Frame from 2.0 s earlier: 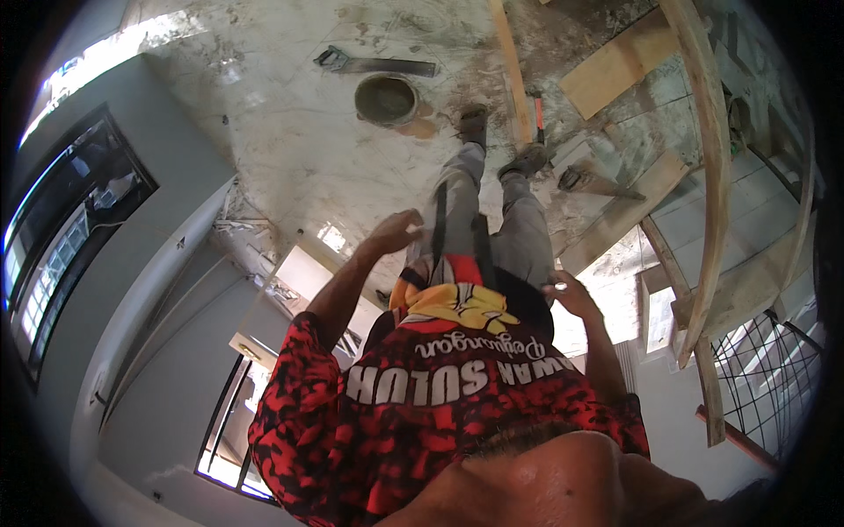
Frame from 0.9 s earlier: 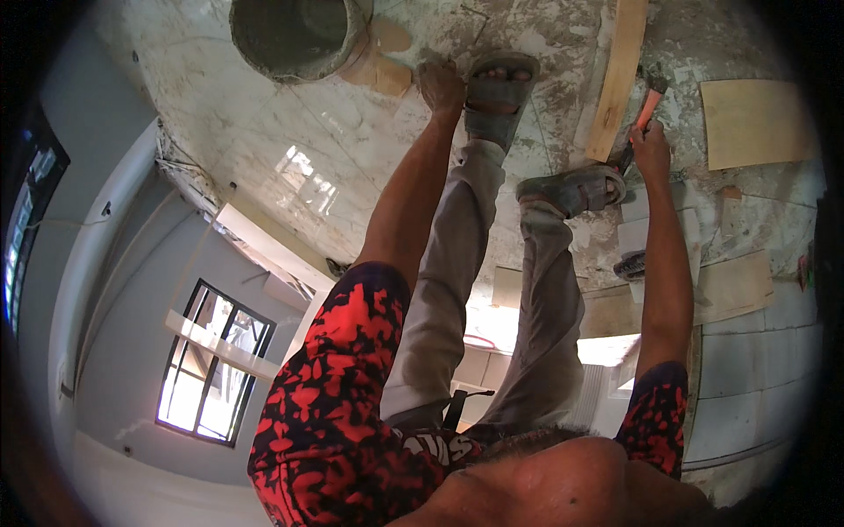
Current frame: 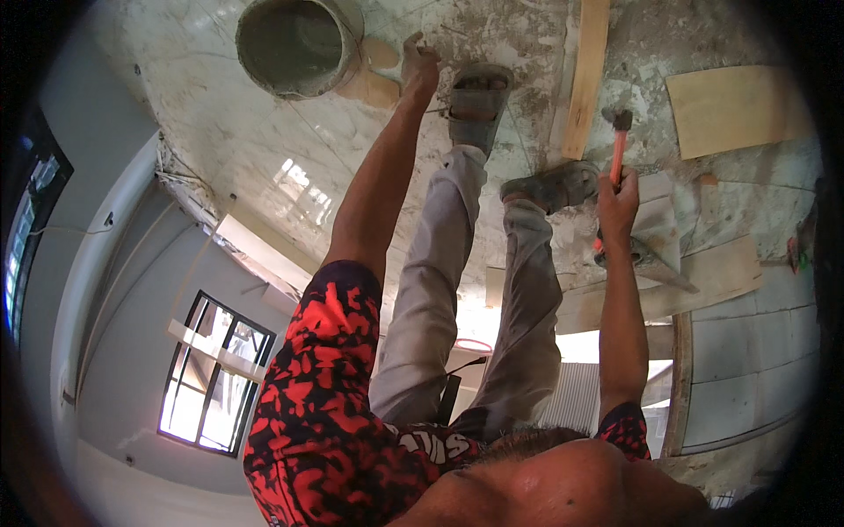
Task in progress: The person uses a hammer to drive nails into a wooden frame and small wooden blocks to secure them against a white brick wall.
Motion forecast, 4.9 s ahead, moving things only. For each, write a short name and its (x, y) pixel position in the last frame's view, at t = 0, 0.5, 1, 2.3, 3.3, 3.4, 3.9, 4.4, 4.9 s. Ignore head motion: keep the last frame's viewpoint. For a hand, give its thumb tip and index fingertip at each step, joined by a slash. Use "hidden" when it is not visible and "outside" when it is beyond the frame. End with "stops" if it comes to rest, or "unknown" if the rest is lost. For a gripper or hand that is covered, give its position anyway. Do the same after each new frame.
orange-handled claw hammer: (616, 169) (568, 172) (567, 178) hidden hidden hidden hidden hidden hidden
bunch of metal nails: (427, 50) (427, 82) (427, 112) (535, 419) hidden hidden hidden hidden hidden
left hand: (429, 47)/(427, 42) (457, 19)/(444, 30) (423, 104)/(423, 108) (562, 398)/(559, 412) unknown
right hand: (604, 174)/(613, 172) (594, 197)/(601, 198) (591, 205)/(597, 206) (581, 459)/(588, 439) (728, 470)/(751, 435) (749, 430)/(764, 407) unknown

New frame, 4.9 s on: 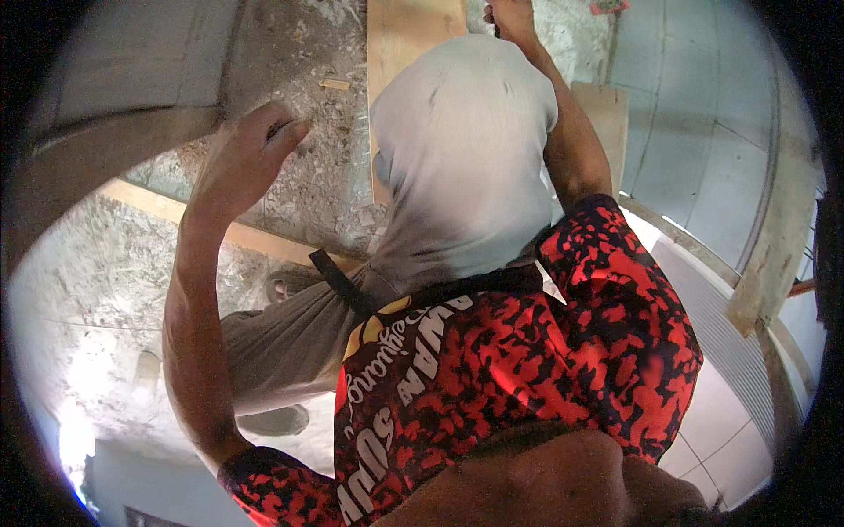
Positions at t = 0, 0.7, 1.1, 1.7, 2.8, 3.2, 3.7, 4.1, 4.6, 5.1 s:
orange-handled claw hammer: (494, 11) (489, 32) (465, 3) outside outside hidden hidden hidden hidden hidden
right hand: outside (493, 39)/(492, 37) (465, 13)/(461, 13) (469, 0)/(481, 7) outside unknown

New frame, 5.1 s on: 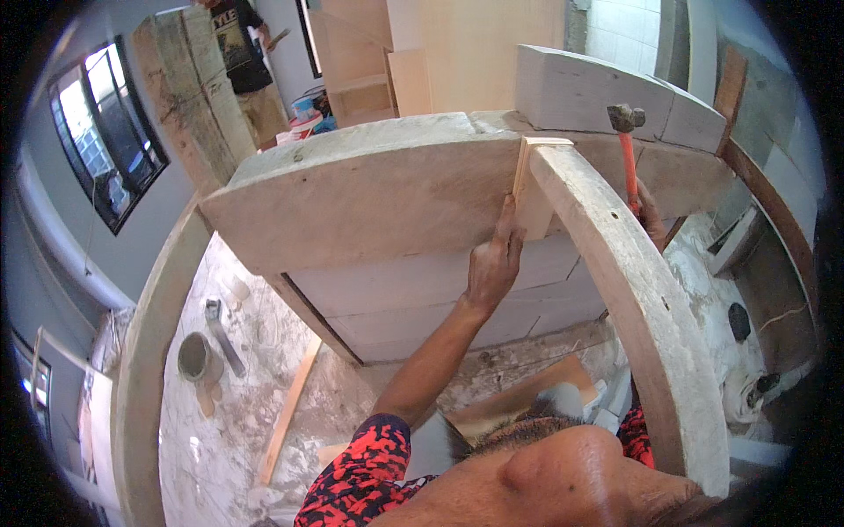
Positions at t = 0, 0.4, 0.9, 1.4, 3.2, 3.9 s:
orange-handled claw hammer: (630, 178) (624, 185) (660, 174) (627, 125) (494, 315) (498, 301)
bunch of metal nails: hidden hidden hidden (506, 235) (494, 266) (498, 264)
left hand: (519, 236)/(504, 199) (524, 231)/(514, 197) (518, 234)/(509, 202) (518, 231)/(510, 200) (493, 241)/(503, 242) (498, 239)/(504, 239)
right hand: (628, 222)/(626, 213) (629, 242)/(632, 227) (661, 204)/(671, 174) (650, 154)/(640, 117) (507, 332)/(490, 322) (511, 307)/(489, 305)

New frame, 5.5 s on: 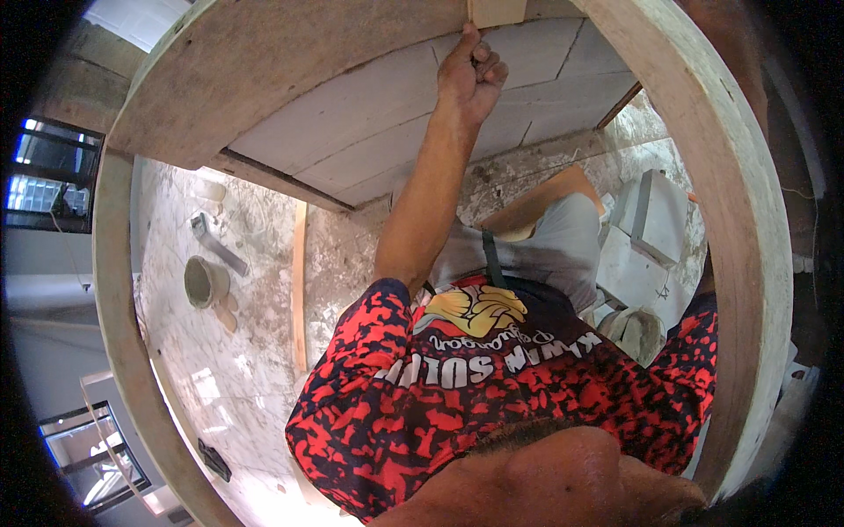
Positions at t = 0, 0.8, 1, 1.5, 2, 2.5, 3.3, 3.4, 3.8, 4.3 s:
orange-handled claw hammer: hidden (550, 167) (539, 168) (529, 172) (527, 162) (566, 151) (563, 77) (582, 95) (589, 108) (594, 107)
bunch of metal nails: (475, 63) (508, 164) (506, 165) (503, 180) (500, 171) hidden hidden hidden hidden hidden
single metal nail: hidden hidden hidden hidden (524, 126) (526, 88) outside stops
left hand: (465, 26)/(477, 37) (480, 135)/(501, 146) (482, 145)/(504, 152) (482, 161)/(503, 162) (505, 170)/(503, 158) outside outside stops

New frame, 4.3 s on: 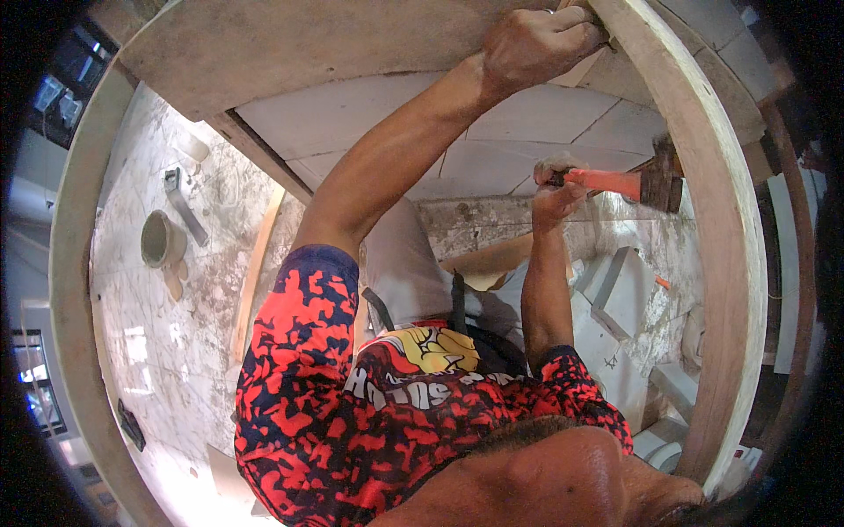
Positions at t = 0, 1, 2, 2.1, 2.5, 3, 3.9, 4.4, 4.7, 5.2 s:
orange-handled claw hammer: (604, 182) (599, 142) (576, 204) (548, 210) (531, 207) (557, 213) (544, 208) (588, 227) (575, 229) (575, 223)
bunch of metal nails: hidden hidden hidden hidden hidden (482, 236) (500, 235) (549, 125) (548, 122) (546, 134)
left hand: (594, 38)/(602, 30) (591, 45)/(596, 35) (535, 192)/(531, 171) (508, 202)/(512, 191) (481, 208)/(492, 219) (475, 215)/(486, 216) (505, 206)/(507, 212) (562, 98)/(568, 109) (558, 93)/(565, 103) (562, 103)/(565, 103)
right hand: (577, 168)/(550, 164) (580, 173)/(557, 166) (520, 209)/(524, 201) (503, 219)/(507, 211) (493, 228)/(501, 219) (501, 232)/(508, 231) (518, 228)/(523, 220) (578, 250)/(554, 237) (572, 252)/(549, 237) (568, 249)/(545, 240)

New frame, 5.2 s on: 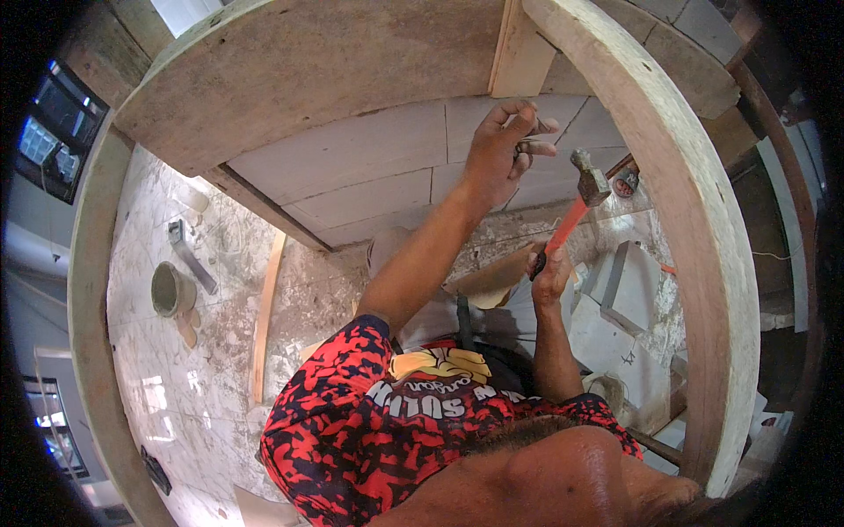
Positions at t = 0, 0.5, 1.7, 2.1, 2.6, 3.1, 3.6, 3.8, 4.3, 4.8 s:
orange-handled claw hammer: (564, 225) (563, 223) (555, 223) (572, 203) (571, 194) (573, 213) (563, 194) (553, 173) (580, 238) (594, 190)
bunch of metal nails: (520, 145) (523, 134) (487, 206) (501, 237) (515, 238) (526, 113) stops
left hand: (528, 112)/(533, 112) (530, 107)/(535, 112) (476, 188)/(482, 184) (502, 216)/(515, 212) (515, 211)/(522, 212) (528, 88)/(543, 97) (528, 81)/(538, 88) stops
right hand: (561, 251)/(539, 247) (559, 245)/(537, 238) (513, 239)/(515, 242) (527, 228)/(522, 231) (550, 224)/(535, 219) (566, 237)/(542, 229) (558, 208)/(541, 204) (555, 206)/(542, 209) (562, 211)/(543, 209) (570, 202)/(549, 194)

